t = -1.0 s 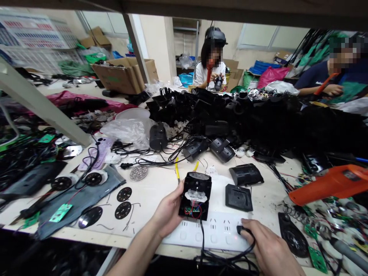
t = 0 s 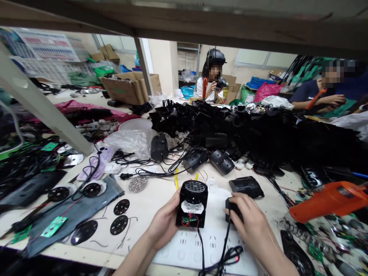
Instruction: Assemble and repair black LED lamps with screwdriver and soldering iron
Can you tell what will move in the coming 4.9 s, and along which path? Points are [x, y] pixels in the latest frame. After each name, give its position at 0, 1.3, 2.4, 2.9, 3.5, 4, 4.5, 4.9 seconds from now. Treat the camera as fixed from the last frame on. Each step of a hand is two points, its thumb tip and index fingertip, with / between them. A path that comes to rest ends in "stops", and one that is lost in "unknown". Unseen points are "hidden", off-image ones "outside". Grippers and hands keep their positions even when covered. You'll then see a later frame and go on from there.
black lamp housing: [192, 204] [189, 201] [192, 197] [192, 195] [192, 197] [180, 187] [181, 186] [186, 188]
black power cord with plug: [226, 255] [212, 240] stops
round black and white LED module: [193, 207] [189, 203] [192, 202] [192, 200] [192, 199] [216, 190] [232, 199] [234, 200]
small green circuit board: [189, 221] [185, 215] [187, 213] [187, 212] [188, 215] [189, 199] [202, 200] [204, 206]
left hand: [180, 192]/[188, 183] [178, 188]/[186, 178] [180, 189]/[187, 177] [179, 188]/[188, 178] [180, 188]/[190, 186] [172, 177]/[181, 179] [174, 176]/[181, 175] [178, 179]/[184, 173]
right hand: [232, 207]/[229, 205] [204, 208]/[194, 211] [200, 223]/[191, 222] [210, 214]/[201, 209] [207, 205]/[199, 205] [226, 195]/[223, 199] [242, 209]/[238, 210] [244, 211]/[240, 212]

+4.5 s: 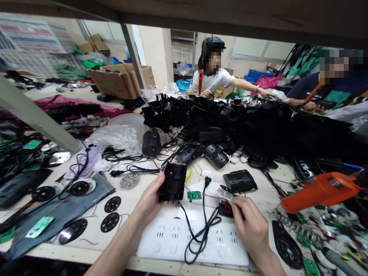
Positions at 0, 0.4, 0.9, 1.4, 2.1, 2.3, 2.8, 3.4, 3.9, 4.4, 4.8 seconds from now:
black lamp housing: [173, 182] [177, 184] [178, 185] [176, 187] [179, 189] [183, 191] [182, 186] stops
round black and white LED module: [225, 194] [227, 194] [222, 190] [220, 189] [217, 189] [216, 189] [214, 188] [210, 187] [218, 192] [217, 203] [217, 203]
small green circuit board: [194, 195] [197, 201] [193, 207] [191, 208] [188, 205] [189, 206] hidden hidden [186, 205] [187, 210] [187, 211]
left hand: [166, 172]/[174, 170] [168, 175]/[176, 169] [168, 178]/[175, 173] [166, 180]/[174, 172] [177, 176]/[177, 175] [180, 177]/[179, 175] [203, 201]/[203, 202] [209, 205]/[206, 207] [184, 198]/[182, 200] [186, 211]/[184, 202] [186, 212]/[185, 203]
right hand: [235, 203]/[230, 205] [236, 205]/[232, 206] [232, 201]/[226, 201] [231, 201]/[224, 201] [228, 200]/[223, 203] [227, 201]/[222, 204] [224, 201]/[219, 205] [221, 200]/[214, 205] [227, 205]/[221, 213] [225, 215]/[221, 222] [225, 215]/[221, 224]

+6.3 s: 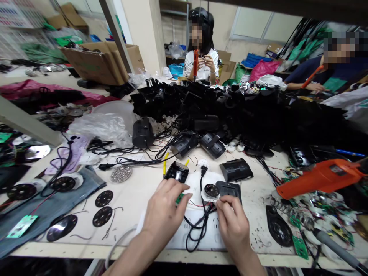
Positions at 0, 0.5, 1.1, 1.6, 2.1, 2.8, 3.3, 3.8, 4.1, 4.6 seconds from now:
black power cord with plug: [199, 225] [206, 226] [204, 224] [206, 219] [206, 216] [188, 194] [193, 220] stops
round black and white LED module: [211, 191] [217, 201] [214, 202] [209, 192] [205, 191] [214, 182] [225, 211] [217, 205] stops
left hand: [189, 194]/[189, 193] [206, 214]/[206, 214] [209, 223]/[205, 216] [205, 231]/[208, 217] [202, 230]/[207, 219] [185, 216]/[195, 218] [199, 184]/[200, 188] [204, 164]/[204, 159] [203, 165]/[204, 159] [198, 168]/[197, 164]
right hand: [220, 204]/[215, 208] [226, 217]/[218, 221] [221, 210]/[223, 210] [221, 199]/[216, 191] [215, 192]/[209, 190] [220, 187]/[217, 182] [230, 219]/[230, 205] [226, 214]/[221, 198] [227, 215]/[220, 200] [227, 211]/[214, 196]

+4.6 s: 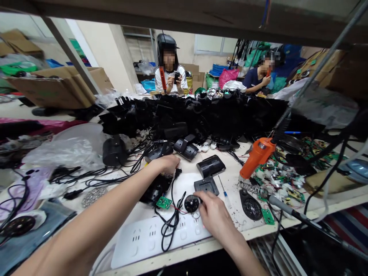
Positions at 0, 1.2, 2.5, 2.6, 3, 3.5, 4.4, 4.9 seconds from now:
black power cord with plug: [171, 222] [175, 203] [174, 178] stops
white round LED board: hidden [199, 226] [205, 206] stops
grey-handled soldering iron: [278, 203] [278, 203] hidden hidden [217, 236] [213, 233] stops
left hand: [177, 174]/[176, 170] [184, 225]/[198, 229] [179, 217]/[180, 219] [179, 217]/[181, 220] [183, 216]/[183, 219] stops
right hand: [204, 205]/[192, 195] [260, 204]/[265, 205] unknown

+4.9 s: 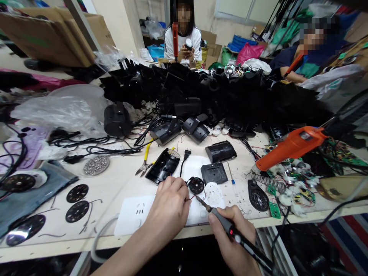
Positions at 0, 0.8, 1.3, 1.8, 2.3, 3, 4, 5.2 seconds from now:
round black and white LED module: [197, 185] [197, 185] [197, 185] [196, 185] [191, 175] stops
grey-handled soldering iron: [222, 220] [220, 220] [245, 220] [231, 203] [226, 205] [213, 200] [237, 222] [293, 239]
left hand: [187, 197]/[187, 202] [187, 199]/[188, 203] [185, 197]/[186, 203] [191, 203]/[194, 210] [185, 194]/[187, 203] stops
right hand: [213, 215]/[217, 220] [211, 214]/[215, 220] [234, 216]/[237, 209] [221, 196]/[221, 184] [218, 197]/[216, 188] [202, 194]/[202, 182] [238, 224]/[227, 206] [289, 222]/[289, 232]

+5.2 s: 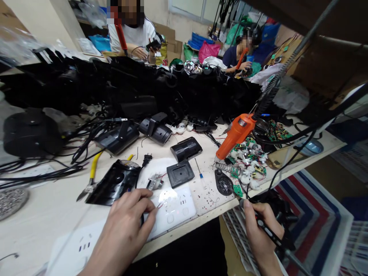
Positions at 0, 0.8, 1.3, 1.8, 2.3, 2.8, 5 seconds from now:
grey-handled soldering iron: [251, 213] [249, 209] [205, 227] [192, 227] [189, 229] [198, 215] [203, 220]
right hand: [246, 201]/[248, 208] [245, 198]/[248, 206] [205, 222]/[207, 230] [187, 222]/[190, 233] [188, 222]/[190, 238] [197, 210]/[197, 217] [201, 213]/[202, 223]

